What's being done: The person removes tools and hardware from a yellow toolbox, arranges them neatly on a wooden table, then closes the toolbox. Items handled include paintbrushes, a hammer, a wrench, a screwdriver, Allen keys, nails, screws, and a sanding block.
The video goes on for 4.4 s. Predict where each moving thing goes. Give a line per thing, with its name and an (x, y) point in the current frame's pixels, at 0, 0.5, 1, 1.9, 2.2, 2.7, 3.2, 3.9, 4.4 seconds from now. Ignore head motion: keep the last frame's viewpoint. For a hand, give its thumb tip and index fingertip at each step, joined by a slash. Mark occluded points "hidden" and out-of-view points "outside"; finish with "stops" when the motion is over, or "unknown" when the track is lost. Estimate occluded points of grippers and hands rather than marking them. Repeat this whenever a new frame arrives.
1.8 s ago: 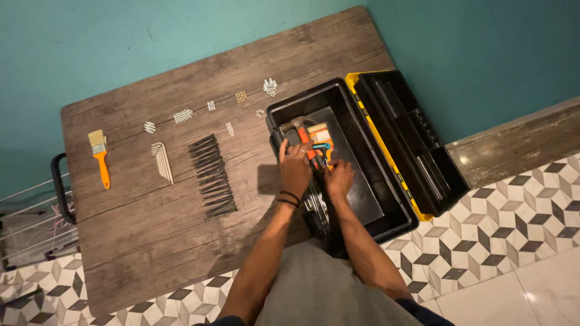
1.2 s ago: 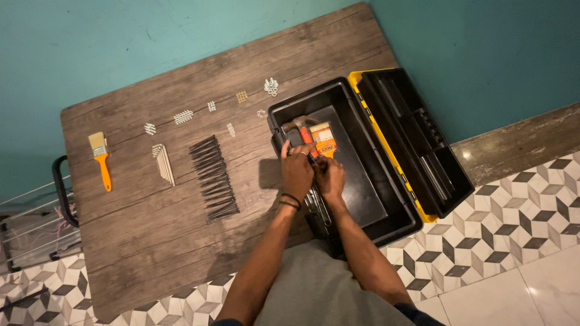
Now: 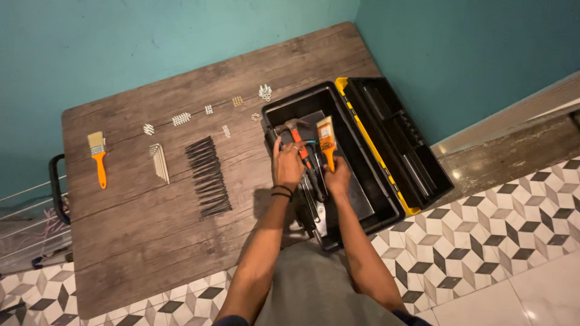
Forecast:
wide orange-handled paintbrush: (328, 149) (315, 161) (284, 189) (258, 191) (257, 192) (256, 192) (263, 180) (259, 176) (255, 177)
clear plastic brush sleeve with orange label: (325, 134) (314, 141) (286, 169) (262, 169) (260, 171) (256, 175) (262, 172) (257, 192) (251, 192)
left hand: (296, 153)/(305, 142) (303, 139)/(295, 118) (278, 144)/(281, 142) (265, 171)/(274, 163) (261, 174)/(272, 163) (259, 182)/(269, 174) (264, 173)/(275, 161) (257, 196)/(262, 200) (254, 194)/(258, 194)
right hand: (326, 165)/(332, 158) (317, 170)/(315, 164) (282, 200)/(286, 192) (252, 204)/(256, 197) (251, 206)/(255, 198) (251, 207)/(256, 200) (255, 208)/(249, 209) (252, 209)/(258, 200) (247, 205)/(252, 195)

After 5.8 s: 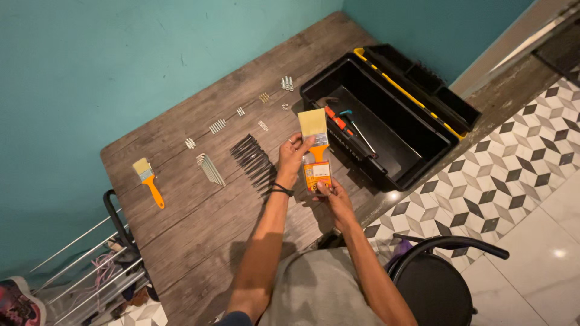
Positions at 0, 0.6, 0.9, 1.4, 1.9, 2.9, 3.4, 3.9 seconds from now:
wide orange-handled paintbrush: (317, 149) (322, 152) (315, 147) (297, 147) (308, 183) (253, 233) (224, 251) (224, 256)
clear plastic brush sleeve with orange label: (317, 174) (322, 175) (317, 180) (330, 185) (331, 185) (278, 216) (229, 220) (219, 223)
left hand: (312, 141)/(311, 136) (316, 141)/(315, 136) (309, 137)/(308, 132) (289, 138)/(286, 134) (306, 177)/(296, 172) (245, 226)/(245, 228) (216, 248)/(212, 251) (202, 214)/(210, 212)
right hand: (320, 185)/(316, 179) (326, 174)/(331, 165) (321, 181)/(320, 177) (333, 184)/(332, 178) (335, 192)/(341, 167) (282, 216)/(281, 208) (233, 216)/(235, 207) (220, 216)/(218, 211)

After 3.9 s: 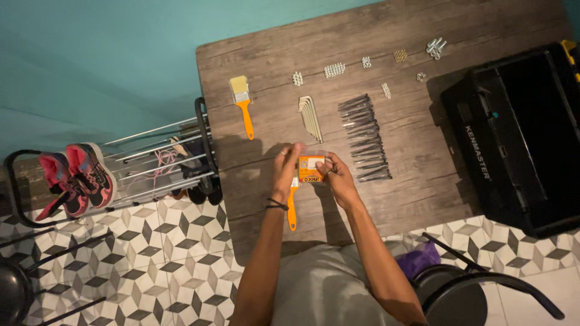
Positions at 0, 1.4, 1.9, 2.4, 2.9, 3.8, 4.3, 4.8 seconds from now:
clear plastic brush sleeve with orange label: (311, 168) (288, 152) (282, 141) (276, 119) (267, 89) (264, 75) stops
left hand: (296, 148)/(302, 149) (283, 142)/(279, 137) (272, 141)/(271, 139) (270, 139)/(269, 138) (264, 101)/(255, 100) (273, 100)/(268, 88) stops
right hand: (319, 164)/(317, 155) (293, 140)/(291, 142) (288, 132)/(287, 134) (286, 119)/(291, 112) (274, 128)/(280, 103) (277, 134)/(276, 106) (276, 132)/(275, 109) (275, 124)/(275, 108)

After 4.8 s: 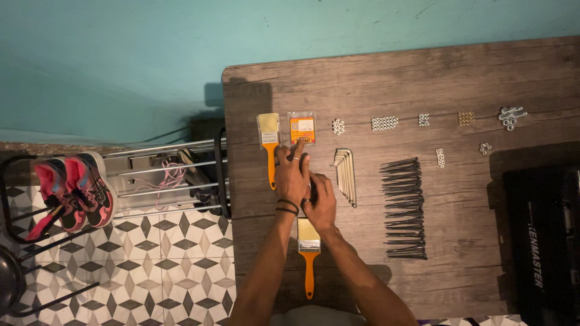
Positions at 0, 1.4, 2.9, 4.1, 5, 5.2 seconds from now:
wide orange-handled paintbrush: (309, 255) (304, 242) (301, 142) (297, 131) stops
left hand: (309, 157)/(303, 141) (309, 255)/(296, 243) (309, 158)/(300, 162) (303, 186)/(293, 175) (310, 211)/(301, 199) (350, 217)/(347, 205)
right hand: (308, 190)/(311, 173) (311, 190)/(308, 175) (321, 182)/(321, 169) (313, 182)/(313, 166) (337, 256)/(332, 230) (386, 267)/(370, 243)

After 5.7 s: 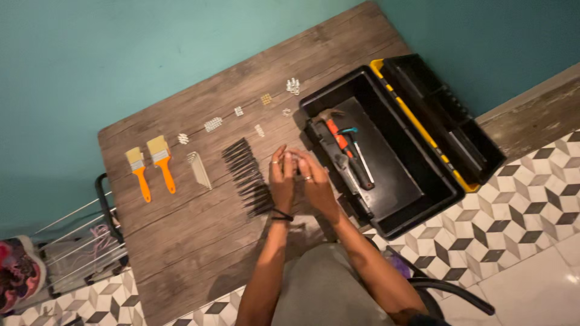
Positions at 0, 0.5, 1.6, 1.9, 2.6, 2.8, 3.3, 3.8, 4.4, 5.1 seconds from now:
teal and black T-handle hex key: (357, 149) (357, 149) (352, 132) (347, 128) (276, 156) (256, 168) (202, 196) (191, 212) (179, 225) (192, 216)
left hand: (288, 156)/(285, 147) (327, 129)/(309, 118) (325, 129)/(308, 119) (305, 144)/(306, 138) (252, 169)/(267, 159) (232, 181)/(246, 171) (203, 200)/(205, 201) (187, 216)/(196, 214) (161, 228)/(154, 223) (170, 207)/(171, 204)
right hand: (302, 161)/(293, 152) (369, 152)/(370, 144) (358, 147)/(353, 142) (350, 144)/(343, 133) (279, 174)/(272, 165) (257, 183)/(257, 176) (217, 215)/(212, 214) (202, 237)/(199, 233) (188, 244)/(184, 244) (205, 235)/(201, 233)

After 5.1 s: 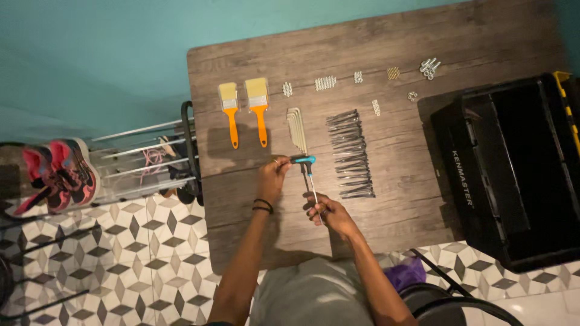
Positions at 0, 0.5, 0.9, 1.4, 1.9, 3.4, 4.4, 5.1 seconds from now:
teal and black T-handle hex key: (311, 180) (323, 169) (321, 152) (323, 138) (321, 118) (321, 109) (326, 122) (326, 122)
left hand: (289, 163)/(288, 160) (300, 153)/(298, 152) (317, 134)/(315, 129) (323, 119)/(318, 113) (318, 105)/(316, 101) (319, 99)/(313, 87) (311, 185)/(311, 177) (427, 169)/(425, 163)
right hand: (316, 203)/(307, 198) (325, 196)/(323, 187) (330, 181)/(325, 172) (325, 167)/(322, 162) (324, 150)/(326, 140) (324, 144)/(327, 138) (327, 197)/(331, 194) (452, 175)/(455, 171)

